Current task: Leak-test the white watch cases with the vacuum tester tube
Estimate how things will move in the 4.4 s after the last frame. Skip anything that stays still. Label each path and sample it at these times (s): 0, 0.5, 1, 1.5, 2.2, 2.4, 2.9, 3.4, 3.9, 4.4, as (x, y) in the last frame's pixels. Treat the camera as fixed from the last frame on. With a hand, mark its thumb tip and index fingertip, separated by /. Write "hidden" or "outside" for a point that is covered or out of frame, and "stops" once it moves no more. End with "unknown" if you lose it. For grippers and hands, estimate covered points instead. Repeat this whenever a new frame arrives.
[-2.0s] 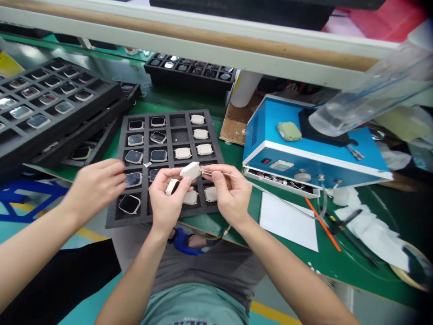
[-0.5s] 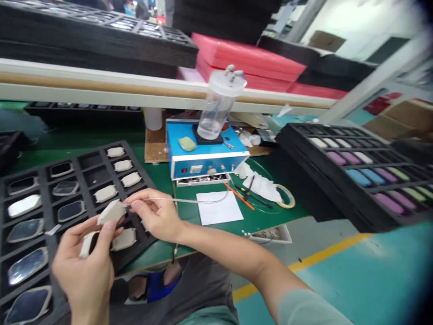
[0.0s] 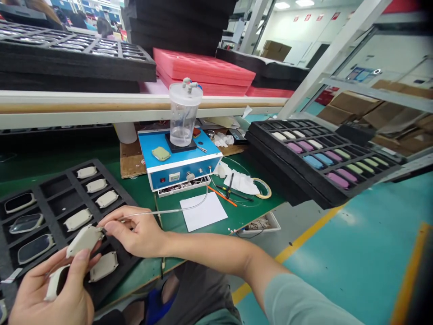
white watch case: (85, 240) (82, 242) (66, 257) (69, 254) (72, 256) (70, 264) (56, 212) (68, 217) (59, 221) (59, 221)
white watch case: (58, 283) (59, 283) (59, 293) (60, 290) (63, 285) (59, 291) (33, 219) (13, 259) outside (74, 262)
clear vacuum tester tube: (173, 210) (176, 211) (185, 211) (185, 212) (190, 209) (189, 209) (190, 206) (190, 206) (190, 221) (186, 228)
left hand: (92, 244)/(71, 246) (91, 245)/(71, 251) (88, 255)/(75, 257) (87, 254)/(74, 256) (90, 255)/(77, 256) (88, 255)/(76, 251) (64, 214)/(58, 204) (66, 214)/(62, 209) (21, 295)/(23, 288) (85, 251)/(91, 235)
right hand: (104, 225)/(97, 229) (104, 227)/(99, 230) (106, 234)/(101, 236) (105, 233)/(101, 236) (113, 232)/(109, 232) (118, 225)/(116, 227) (120, 220)/(117, 224) (119, 219)/(116, 226) (109, 238)/(106, 226) (100, 254)/(88, 255)

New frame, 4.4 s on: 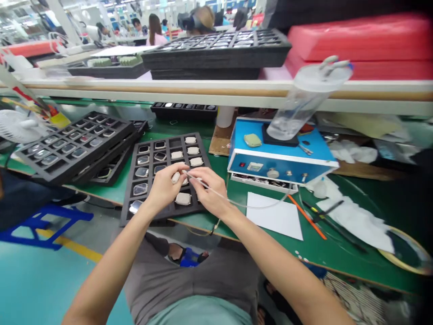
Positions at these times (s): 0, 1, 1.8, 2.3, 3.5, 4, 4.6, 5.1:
white watch case: (178, 177) (191, 161) (196, 164) (195, 165) (198, 173) (186, 161) (188, 161) (189, 169)
clear vacuum tester tube: (247, 207) (252, 220) (252, 220) (252, 220) (252, 220) (252, 220) (252, 226) (250, 181)
left hand: (184, 175)/(188, 169) (190, 158)/(189, 152) (201, 165)/(197, 159) (198, 164)/(195, 159) unknown
right hand: (193, 179)/(187, 176) (212, 159)/(211, 159) (205, 163)/(205, 163) (203, 165)/(203, 164) (196, 174)/(198, 175) (229, 171)/(212, 179) (225, 231)/(197, 241) (208, 164)/(207, 166)

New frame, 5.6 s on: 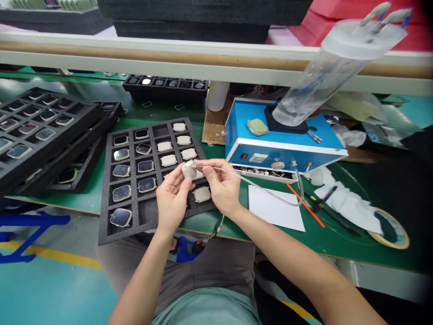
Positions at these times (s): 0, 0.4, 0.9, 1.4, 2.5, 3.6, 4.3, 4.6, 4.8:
clear vacuum tester tube: (260, 188) (259, 187) (260, 186) (259, 186) (253, 183) stops

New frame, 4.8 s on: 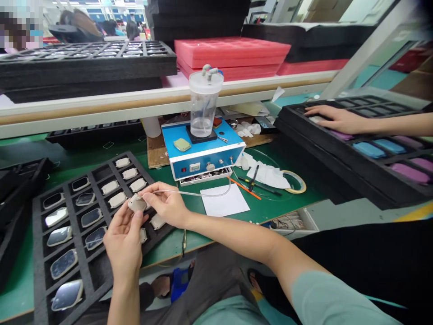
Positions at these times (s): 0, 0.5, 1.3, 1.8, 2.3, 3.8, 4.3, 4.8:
white watch case: (137, 203) (137, 203) (96, 183) (104, 140) (154, 137) hidden hidden (102, 187)
clear vacuum tester tube: (200, 195) (201, 195) (205, 201) (205, 197) (200, 184) (195, 211) (197, 242) (197, 242)
left hand: (144, 208)/(132, 198) (145, 208)/(134, 198) (100, 187)/(93, 175) (92, 148)/(93, 132) (166, 148)/(161, 133) (104, 171)/(102, 165) (104, 173)/(101, 165) (93, 194)/(90, 180)
right hand: (142, 196)/(142, 196) (143, 195)/(143, 195) (149, 196)/(148, 197) (145, 197)/(142, 200) (132, 191)/(141, 192) (130, 223)/(138, 201) (284, 27)/outside (208, 171)/(204, 160)

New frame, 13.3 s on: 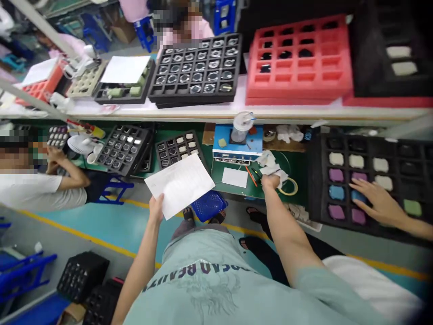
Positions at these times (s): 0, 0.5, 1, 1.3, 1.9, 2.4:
printed paper record form: (180, 184) (181, 168) stops
black pen: hidden hidden (178, 199) (189, 180) (175, 164) (174, 164)
left hand: (166, 190)/(163, 188) (161, 175)/(156, 171) (168, 202)/(169, 206) (156, 169)/(159, 170) (164, 169)/(165, 176) (166, 170)/(166, 175)

